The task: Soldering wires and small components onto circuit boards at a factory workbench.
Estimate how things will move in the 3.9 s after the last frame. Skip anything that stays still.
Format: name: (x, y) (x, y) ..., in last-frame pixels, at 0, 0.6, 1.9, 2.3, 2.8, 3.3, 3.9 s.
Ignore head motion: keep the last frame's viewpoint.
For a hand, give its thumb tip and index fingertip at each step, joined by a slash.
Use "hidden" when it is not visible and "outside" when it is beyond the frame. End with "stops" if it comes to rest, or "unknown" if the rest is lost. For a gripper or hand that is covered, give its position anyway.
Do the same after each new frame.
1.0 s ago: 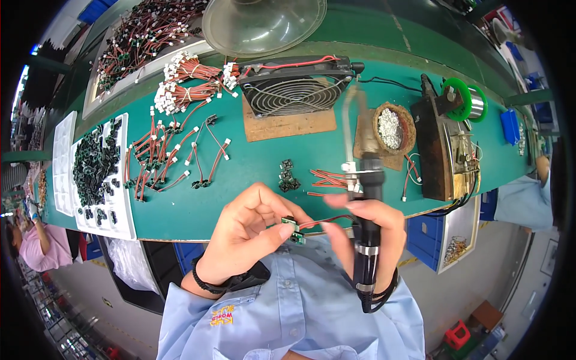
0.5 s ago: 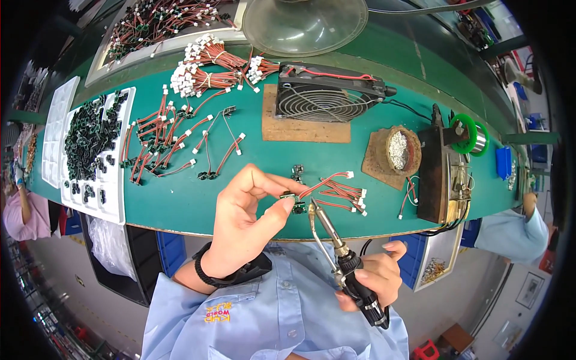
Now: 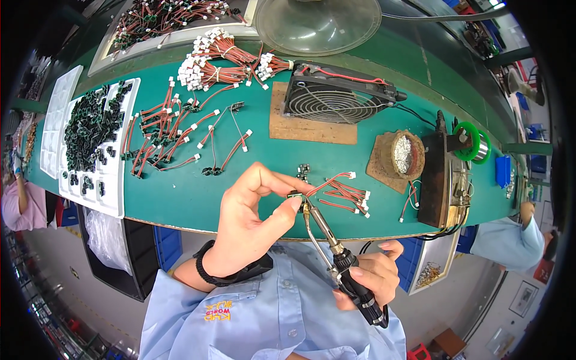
black soldering iron with solder feed tube: (344, 259) (343, 256) (385, 219) (345, 203) (352, 197) (372, 210) (367, 216)
small green circuit board with red lead: (296, 198) (299, 198) (263, 191) (252, 199) (285, 232) (321, 232) hidden
left hand: (296, 201)/(286, 194) (298, 202)/(288, 194) (261, 192)/(251, 188) (248, 201)/(238, 190) (281, 228)/(285, 213) (313, 233)/(324, 222) (308, 245)/(323, 238)
right hand: (330, 285)/(347, 273) (329, 284)/(346, 270) (363, 221)/(377, 211) (334, 221)/(334, 209) (341, 215)/(345, 204) (344, 245)/(371, 229) (339, 247)/(354, 236)

